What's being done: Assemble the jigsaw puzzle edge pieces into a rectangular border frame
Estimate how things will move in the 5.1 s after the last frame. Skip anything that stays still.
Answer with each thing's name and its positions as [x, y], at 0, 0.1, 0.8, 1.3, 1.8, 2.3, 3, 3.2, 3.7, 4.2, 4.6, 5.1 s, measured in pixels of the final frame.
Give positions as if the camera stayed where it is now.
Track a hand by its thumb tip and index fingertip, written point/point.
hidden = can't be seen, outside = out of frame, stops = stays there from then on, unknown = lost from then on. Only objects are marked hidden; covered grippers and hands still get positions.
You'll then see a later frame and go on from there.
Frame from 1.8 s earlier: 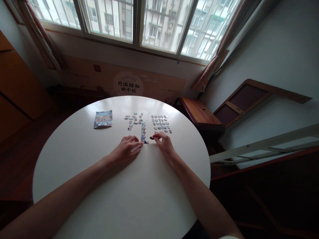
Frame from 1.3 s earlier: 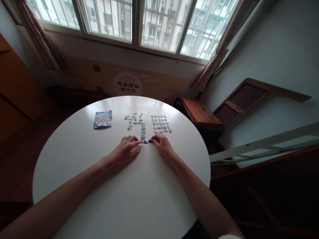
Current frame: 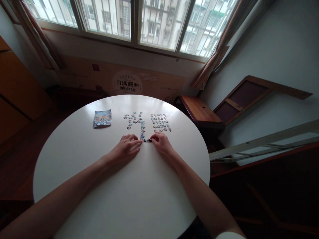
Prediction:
left hand: [139, 148]/[144, 143] [140, 148]/[144, 143] [140, 148]/[144, 143] [140, 148]/[144, 143] [140, 148]/[144, 143] [139, 148]/[144, 143] [139, 148]/[144, 143] [139, 148]/[144, 144] [140, 148]/[144, 143] [140, 148]/[143, 143] [139, 148]/[144, 143] [136, 143]/[138, 132]

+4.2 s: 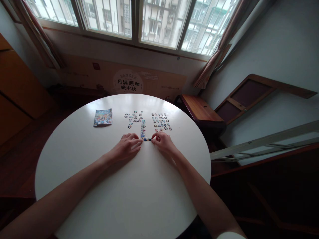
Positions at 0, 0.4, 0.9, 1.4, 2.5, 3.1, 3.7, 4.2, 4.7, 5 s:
small jigsaw edge piece: [130, 127] [130, 127] [130, 127] [129, 127] [136, 139] stops
left hand: [140, 147]/[144, 143] [140, 147]/[144, 143] [137, 142]/[139, 131] [130, 136]/[131, 130] [136, 143]/[139, 140] [135, 141]/[136, 140] [137, 142]/[136, 142] stops

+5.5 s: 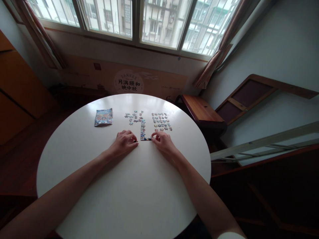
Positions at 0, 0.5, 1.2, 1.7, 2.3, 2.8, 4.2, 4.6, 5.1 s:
small jigsaw edge piece: [137, 141] [137, 142] [140, 142] [141, 143] [153, 132] [154, 138] stops
left hand: [138, 143]/[136, 143] [137, 143]/[136, 142] [142, 143]/[139, 143] [141, 142]/[138, 143] [138, 141]/[138, 141] [139, 145]/[143, 142] stops
right hand: [153, 138]/[152, 138] [152, 138]/[152, 136] [142, 143]/[142, 145] [141, 145]/[139, 140] [155, 135]/[150, 130] [156, 137]/[154, 138] [155, 138]/[155, 138] [158, 135]/[157, 136] [158, 136]/[157, 136]

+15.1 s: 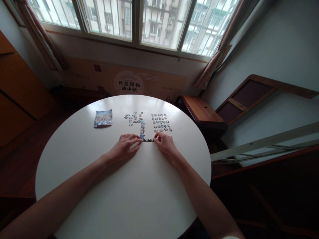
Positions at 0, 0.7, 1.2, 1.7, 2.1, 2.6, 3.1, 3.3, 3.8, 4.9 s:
right hand: [155, 139]/[155, 140] [155, 139]/[155, 140] [155, 139]/[155, 140] [155, 139]/[155, 140] [155, 139]/[155, 140] [155, 139]/[155, 140] [155, 139]/[155, 140] [155, 139]/[155, 140] [155, 139]/[155, 140] [139, 121]/[138, 122]

